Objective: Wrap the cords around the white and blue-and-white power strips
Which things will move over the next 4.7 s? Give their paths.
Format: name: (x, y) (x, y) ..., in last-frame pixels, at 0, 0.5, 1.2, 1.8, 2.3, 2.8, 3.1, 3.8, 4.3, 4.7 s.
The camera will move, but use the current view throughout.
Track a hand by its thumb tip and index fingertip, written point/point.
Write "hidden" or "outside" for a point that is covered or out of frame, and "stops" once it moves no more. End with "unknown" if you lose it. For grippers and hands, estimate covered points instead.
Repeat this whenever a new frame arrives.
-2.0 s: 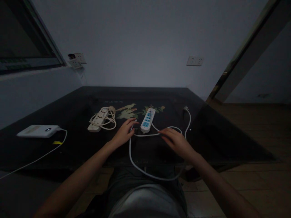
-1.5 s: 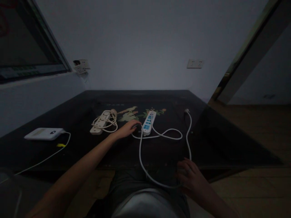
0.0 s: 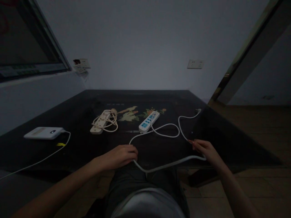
blue-and-white power strip with cord: (149, 121) (149, 122) (150, 119) (125, 93) (131, 114) (142, 129) (143, 130) (146, 131) (142, 133) (144, 133)
left hand: (132, 159)/(138, 163) (138, 141)/(143, 137) (149, 129)/(146, 122) (131, 109)/(124, 97) (141, 116)/(135, 110) (151, 138)/(139, 120) (150, 147)/(139, 123) (150, 143)/(147, 130) (143, 135)/(145, 129) (145, 138)/(143, 128)
right hand: (191, 142)/(194, 150) (182, 141)/(182, 143) (169, 130)/(168, 131) (169, 117)/(167, 118) (165, 133)/(161, 131) (143, 164)/(139, 159) (146, 155)/(142, 152) (143, 157)/(141, 165) (150, 153)/(146, 144) (147, 154)/(142, 144)

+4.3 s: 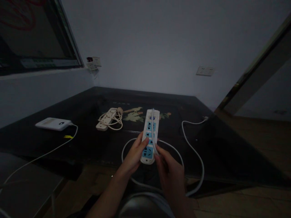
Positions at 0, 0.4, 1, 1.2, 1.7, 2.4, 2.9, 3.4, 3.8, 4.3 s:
blue-and-white power strip with cord: (151, 135) (153, 136) (150, 134) (149, 132) (141, 128) stops
left hand: (150, 137)/(151, 131) (151, 141)/(149, 130) (149, 138)/(149, 134) (147, 138)/(148, 132) (139, 133)/(142, 129) (143, 135)/(141, 133) (142, 135)/(142, 134) (141, 134)/(141, 132) (140, 134)/(143, 132) (137, 133)/(140, 132)
right hand: (156, 156)/(152, 147) (152, 156)/(148, 146) (157, 157)/(154, 149) (156, 156)/(160, 153) (168, 148)/(169, 151) (161, 154)/(158, 153) (148, 157)/(146, 156) (160, 150)/(163, 152) (164, 139)/(167, 142) (159, 138)/(161, 141)

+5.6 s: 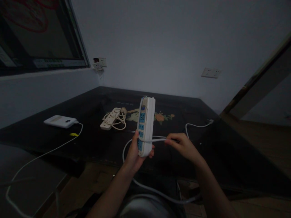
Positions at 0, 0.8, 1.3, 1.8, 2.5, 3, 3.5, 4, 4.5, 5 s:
blue-and-white power strip with cord: (145, 126) (139, 123) (142, 123) (186, 167) (157, 140) (145, 125) stops
left hand: (137, 131)/(149, 136) (134, 128)/(143, 131) (135, 129)/(148, 136) (166, 168)/(168, 159) (154, 145)/(152, 137) (141, 135)/(137, 128) (139, 131)/(138, 131) (140, 134)/(141, 132) (141, 132)/(142, 133) (140, 133)/(142, 135)
right hand: (164, 140)/(166, 147) (180, 137)/(182, 146) (172, 136)/(175, 145) (168, 141)/(175, 140) (153, 131)/(157, 132) (156, 127)/(153, 128) (148, 139)/(144, 140) (149, 141)/(145, 143) stops

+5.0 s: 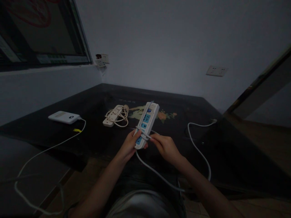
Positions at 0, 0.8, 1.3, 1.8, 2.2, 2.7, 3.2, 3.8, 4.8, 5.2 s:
blue-and-white power strip with cord: (147, 124) (145, 124) (144, 118) (174, 150) (165, 161) (158, 147) (151, 141) (140, 116) (143, 118) (145, 119)
left hand: (143, 130)/(145, 133) (146, 135)/(144, 132) (141, 130)/(142, 130) (142, 167)/(152, 147) (146, 170)/(149, 151) (148, 158)/(153, 139) (145, 148)/(149, 134) (138, 130)/(133, 121) (142, 133)/(140, 127) (138, 135)/(142, 132)
right hand: (151, 140)/(147, 141) (151, 139)/(149, 142) (158, 138)/(162, 149) (156, 143)/(161, 144) (156, 141)/(161, 135) (149, 133)/(153, 133) (150, 130)/(153, 131) (154, 130)/(155, 138) (154, 140)/(156, 149) (155, 139)/(159, 150)

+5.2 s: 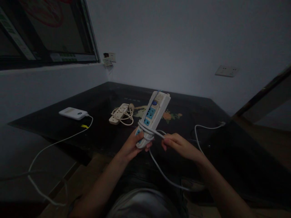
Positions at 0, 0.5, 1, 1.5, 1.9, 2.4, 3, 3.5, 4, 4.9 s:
blue-and-white power strip with cord: (152, 119) (158, 123) (158, 123) (149, 114) (146, 113) (145, 115) (143, 114) (150, 118) (178, 156) (159, 140)
left hand: (146, 134)/(149, 131) (135, 143)/(150, 143) (134, 144)/(149, 145) (138, 127)/(145, 129) (145, 127)/(142, 122) (141, 129)/(141, 124) (141, 128)/(139, 123) (142, 135)/(146, 131) (149, 171)/(160, 147) (155, 149)/(156, 132)
right hand: (163, 139)/(166, 150) (170, 135)/(173, 137) unknown

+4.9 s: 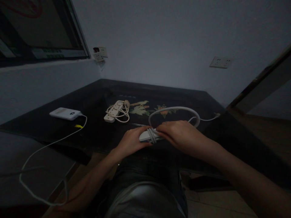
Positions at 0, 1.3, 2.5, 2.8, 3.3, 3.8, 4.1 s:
blue-and-white power strip with cord: (155, 135) (144, 138) (141, 114) (138, 114) (143, 119) (164, 144) (169, 161)
left hand: (152, 144)/(152, 128) (139, 149)/(140, 134) (137, 130)/(132, 115) (136, 130)/(130, 115) (137, 139)/(139, 128) (134, 167)/(151, 144) (151, 176)/(158, 148)
right hand: (160, 134)/(157, 134) (152, 128)/(145, 130) (150, 159)/(148, 159) (155, 151)/(151, 151) (159, 139)/(162, 146) (158, 138)/(161, 141) (159, 135)/(161, 133)

